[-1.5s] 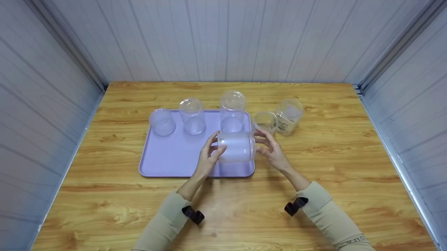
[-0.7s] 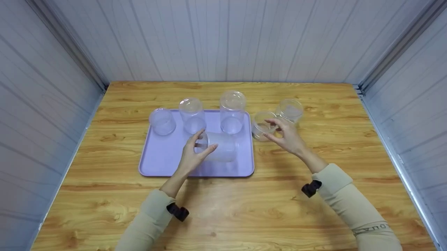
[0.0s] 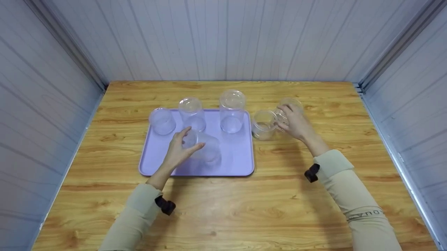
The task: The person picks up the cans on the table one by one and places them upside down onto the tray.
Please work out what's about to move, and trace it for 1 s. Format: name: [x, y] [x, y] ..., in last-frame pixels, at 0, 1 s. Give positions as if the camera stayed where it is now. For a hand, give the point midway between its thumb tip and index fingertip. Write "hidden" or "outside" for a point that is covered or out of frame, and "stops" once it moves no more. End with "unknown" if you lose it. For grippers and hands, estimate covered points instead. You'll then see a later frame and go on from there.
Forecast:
clear round plastic jar: [202, 148] [176, 148]
left hand: [195, 134] [175, 134]
right hand: [274, 113] [284, 104]

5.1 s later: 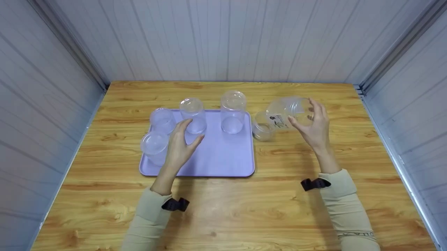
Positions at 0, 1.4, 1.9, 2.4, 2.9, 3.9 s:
clear square jar with label: [288, 114] [256, 138] [248, 144] [245, 148] [242, 148] [227, 147]
left hand: [195, 126] [219, 132] [224, 137] [227, 138] [226, 139] [216, 137]
right hand: [296, 107] [271, 132] [264, 138] [260, 141] [258, 142] [261, 134]

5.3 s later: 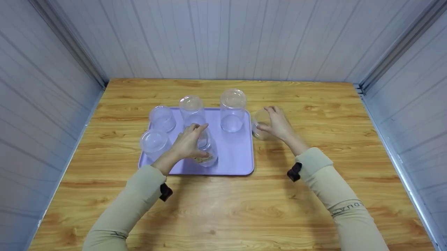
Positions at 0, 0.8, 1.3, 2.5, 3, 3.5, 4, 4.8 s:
clear round plastic jar: [264, 124] [264, 124] [264, 124] [267, 122] [270, 120] [271, 121] [265, 125] [255, 132]
left hand: [206, 139] [202, 140] [201, 140] [203, 131] [202, 120] [207, 117] [219, 117] [227, 122]
right hand: [258, 115] [257, 116] [258, 116] [263, 114] [269, 112] [270, 114] [270, 119] [266, 127]

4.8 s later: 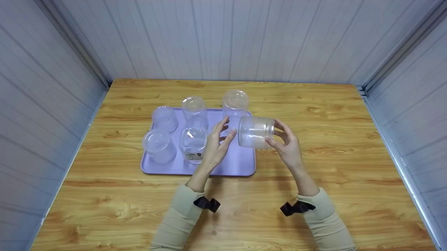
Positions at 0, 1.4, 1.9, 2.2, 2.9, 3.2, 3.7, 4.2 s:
clear round plastic jar: [256, 132] [252, 140] [251, 140] [247, 139] [244, 144] [238, 145] [234, 147] [234, 148]
left hand: [229, 122] [238, 130] [237, 130] [236, 129] [241, 136] [242, 138] [241, 142] [242, 144]
right hand: [268, 128] [263, 134] [264, 134] [267, 135] [267, 135] [265, 137] [265, 139] [275, 138]

